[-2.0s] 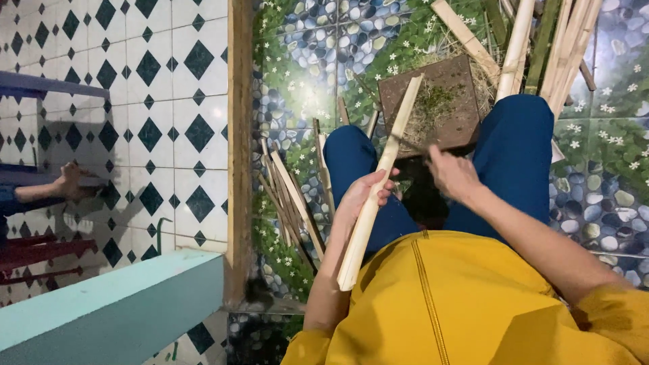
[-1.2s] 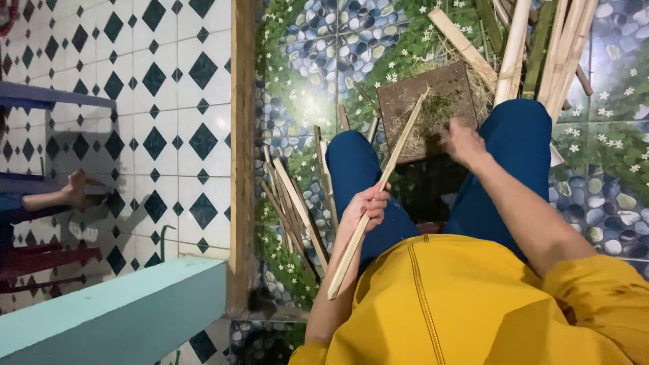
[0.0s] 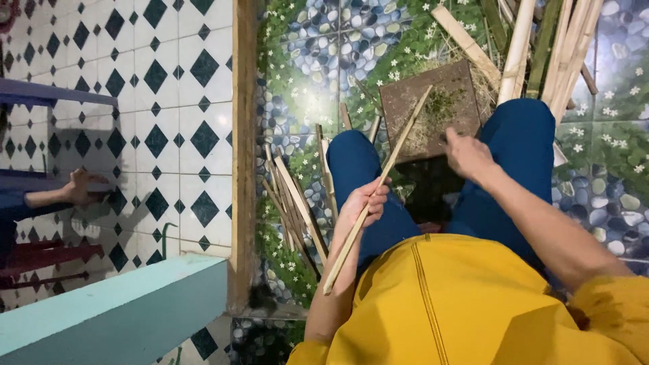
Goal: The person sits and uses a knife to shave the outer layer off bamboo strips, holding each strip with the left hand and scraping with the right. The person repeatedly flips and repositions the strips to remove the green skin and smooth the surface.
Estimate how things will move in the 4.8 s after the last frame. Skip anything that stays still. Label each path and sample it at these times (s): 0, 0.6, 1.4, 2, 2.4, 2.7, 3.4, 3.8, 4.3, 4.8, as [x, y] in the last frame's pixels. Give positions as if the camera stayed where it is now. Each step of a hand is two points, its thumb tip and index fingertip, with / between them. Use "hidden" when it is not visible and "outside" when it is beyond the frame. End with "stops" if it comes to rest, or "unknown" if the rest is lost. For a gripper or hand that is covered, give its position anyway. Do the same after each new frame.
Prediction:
split bamboo strip with green skin: [382, 177] [382, 174] [380, 174] [382, 179] [378, 175] [378, 173] [386, 175] [396, 177] [392, 179] [388, 179]
dark-bladed knife: [432, 132] [414, 140] [422, 133] [432, 106] [432, 124] [423, 130] [449, 119] [418, 160] [431, 141] [438, 100]
left hand: [382, 171]/[382, 185] [380, 170]/[378, 184] [377, 176]/[386, 177] [381, 170]/[384, 184] [374, 174]/[374, 182] [374, 179]/[383, 172] [385, 175]/[391, 176] [402, 178]/[405, 177] [398, 183]/[402, 175] [393, 185]/[401, 173]
right hand: [448, 152]/[454, 148] [436, 158]/[438, 150] [438, 152]/[439, 146] [456, 131]/[455, 127] [443, 149]/[443, 141] [434, 146]/[435, 139] [448, 135]/[463, 135] [432, 174]/[438, 166] [445, 155]/[451, 154] [453, 124]/[463, 117]

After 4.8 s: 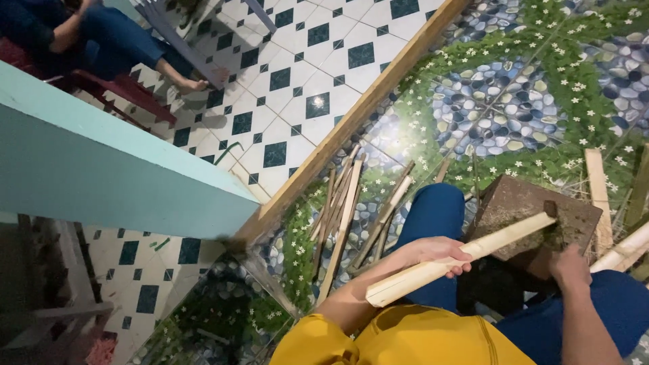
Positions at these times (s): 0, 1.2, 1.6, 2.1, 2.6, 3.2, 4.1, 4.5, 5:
split bamboo strip with green skin: [469, 252] [473, 256] [466, 255] [465, 248] [471, 251] [479, 255] stops
dark-bladed knife: [555, 225] [541, 237] [536, 233] [515, 224] [552, 227] [529, 239] [563, 226] [516, 250] [536, 237]
left hand: [471, 261]/[482, 257] [470, 266]/[479, 260] [462, 264]/[470, 247] [454, 263]/[464, 245] [460, 259]/[466, 243] [466, 263]/[483, 244] [460, 264]/[478, 245] stops
right hand: [554, 254]/[567, 256] [537, 264]/[550, 263] [546, 252]/[551, 256] [522, 260]/[532, 246] [549, 258]/[558, 252] [540, 279]/[544, 270] [564, 249]/[571, 241] [536, 292]/[534, 283] [540, 267]/[544, 262]

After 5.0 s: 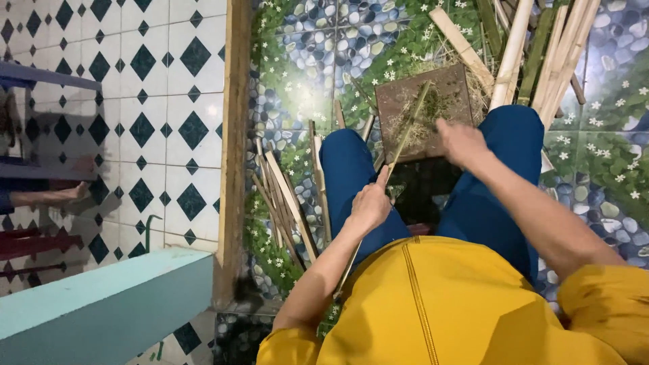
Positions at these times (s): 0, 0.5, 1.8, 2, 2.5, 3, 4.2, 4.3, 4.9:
dark-bladed knife: [425, 121] [412, 112] [407, 155] [430, 119] [444, 96] [449, 103] [428, 120] [409, 142] [420, 128]
left hand: [379, 198]/[383, 166] [381, 194]/[384, 165] [383, 194]/[385, 166] [378, 199]/[384, 168] [380, 197]/[380, 169] [396, 186]/[386, 172] [392, 191]/[393, 188] [393, 192]/[393, 186] [392, 192]/[380, 180]
right hand: [443, 143]/[443, 137] [440, 141]/[436, 127] [443, 173]/[438, 170] [443, 141]/[448, 134] [457, 119]/[460, 109] [459, 126]/[461, 119] [449, 145]/[448, 139] [436, 160]/[433, 156] [440, 147]/[439, 142]

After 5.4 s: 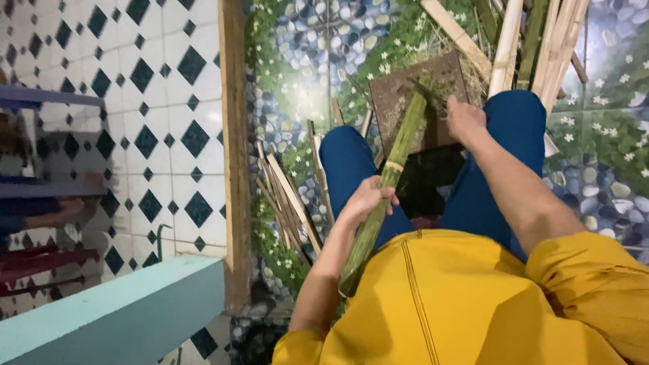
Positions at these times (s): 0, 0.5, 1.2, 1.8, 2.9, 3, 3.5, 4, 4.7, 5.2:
split bamboo strip with green skin: [390, 176] [389, 174] [389, 172] [378, 162] [471, 145] [480, 159] [511, 181] [503, 184] [417, 147] [405, 164]
dark-bladed knife: [435, 98] [427, 104] [435, 92] [432, 109] [522, 134] [538, 151] [581, 184] [562, 181] [527, 125] [416, 149]
left hand: [392, 189]/[390, 183] [391, 185]/[392, 185] [392, 184]/[393, 186] [381, 169]/[385, 171] [395, 81]/[422, 75] [382, 79]/[404, 77] [383, 74]/[392, 72] [397, 107]/[434, 89] [370, 198]/[387, 167] [386, 207]/[399, 174]
right hand: [451, 121]/[454, 113] [446, 126]/[446, 111] [452, 116]/[454, 109] [427, 136]/[429, 137] [510, 199]/[509, 166] [528, 217]/[526, 188] [560, 252]/[560, 216] [543, 242]/[558, 191] [525, 144]/[534, 126] [443, 168]/[437, 161]

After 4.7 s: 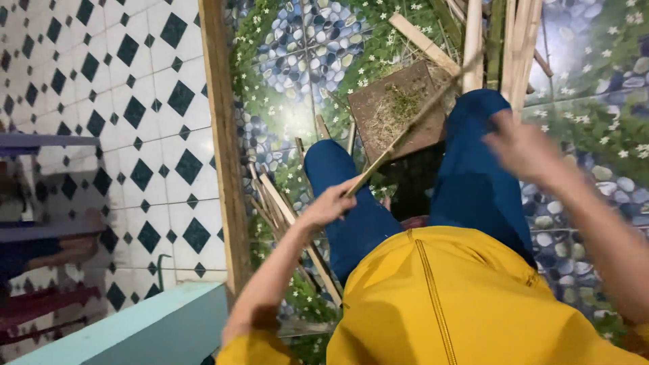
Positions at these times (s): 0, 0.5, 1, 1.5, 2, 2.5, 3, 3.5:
split bamboo strip with green skin: [390, 150] [382, 167] [381, 167] [381, 162] [379, 168] [378, 169] [377, 168] [366, 181]
dark-bladed knife: [487, 120] [393, 153] [402, 130] [398, 134] [384, 154] [396, 124] [405, 116] [406, 105]
left hand: [353, 203]/[366, 172] [369, 209]/[377, 177] [370, 209]/[376, 179] [366, 207]/[373, 178] [368, 207]/[375, 176] [368, 209]/[374, 180] [367, 211]/[373, 182] [357, 228]/[358, 204]
right hand: [487, 137]/[494, 120] [420, 168]/[415, 162] [432, 148]/[427, 142] [427, 151]/[421, 145] [419, 162]/[408, 154] [429, 137]/[420, 125] [434, 138]/[430, 122] [424, 124]/[421, 117]

